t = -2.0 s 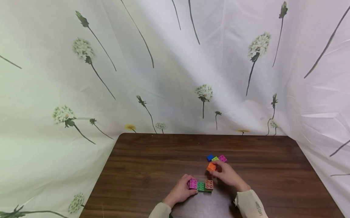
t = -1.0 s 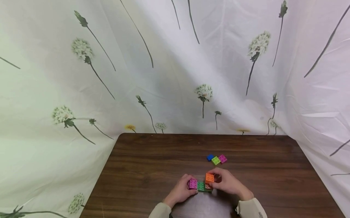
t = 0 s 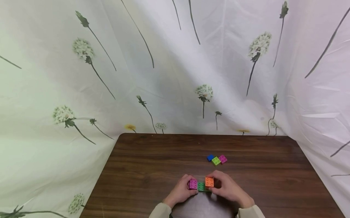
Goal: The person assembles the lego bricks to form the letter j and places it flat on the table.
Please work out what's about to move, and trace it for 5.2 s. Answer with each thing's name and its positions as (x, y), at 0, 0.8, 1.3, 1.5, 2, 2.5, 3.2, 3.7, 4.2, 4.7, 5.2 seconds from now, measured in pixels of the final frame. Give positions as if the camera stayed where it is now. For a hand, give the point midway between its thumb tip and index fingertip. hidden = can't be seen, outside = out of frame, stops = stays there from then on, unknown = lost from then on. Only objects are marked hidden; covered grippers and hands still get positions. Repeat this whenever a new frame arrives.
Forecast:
right hand: (200, 183) (199, 182) (200, 179) (200, 179) (200, 179) (200, 180) (200, 179) (200, 180) (200, 179) (201, 178) (202, 176)

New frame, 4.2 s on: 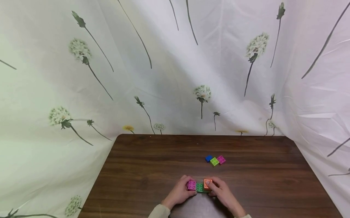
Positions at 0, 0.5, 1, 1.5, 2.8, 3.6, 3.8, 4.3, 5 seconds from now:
right hand: (198, 180) (199, 179) (200, 177) (205, 173) (213, 159) (214, 161) (215, 163) (215, 166) (214, 168)

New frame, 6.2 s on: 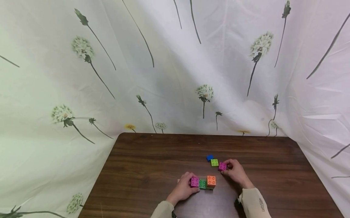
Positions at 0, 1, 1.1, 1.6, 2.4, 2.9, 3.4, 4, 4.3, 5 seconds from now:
magenta lego brick: (223, 167) (224, 167) (223, 167) (217, 167) (212, 176) stops
right hand: (216, 167) (216, 167) (215, 167) (208, 168) (203, 176) (202, 179) (202, 175) stops

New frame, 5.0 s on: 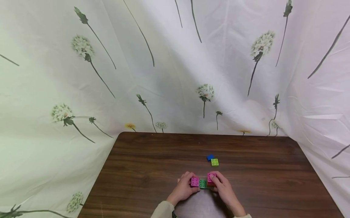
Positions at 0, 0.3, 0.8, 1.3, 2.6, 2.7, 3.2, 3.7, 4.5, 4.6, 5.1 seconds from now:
right hand: (202, 174) (202, 174) (202, 174) (202, 174) (202, 173) (202, 173) (203, 173) (210, 169) (208, 162) (207, 162) (207, 166)

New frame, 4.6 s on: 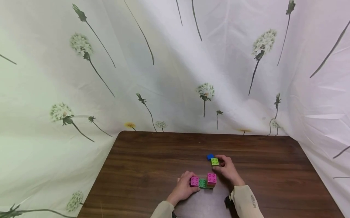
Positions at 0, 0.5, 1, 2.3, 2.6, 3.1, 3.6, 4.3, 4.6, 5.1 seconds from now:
lime green lego brick: (215, 162) (214, 164) (214, 165) (215, 165) (216, 165) (217, 164) (219, 165) (218, 166) (216, 168) (213, 173)
right hand: (207, 162) (207, 165) (207, 166) (209, 166) (209, 166) (210, 165) (212, 165) (210, 166) (207, 167) (204, 172)

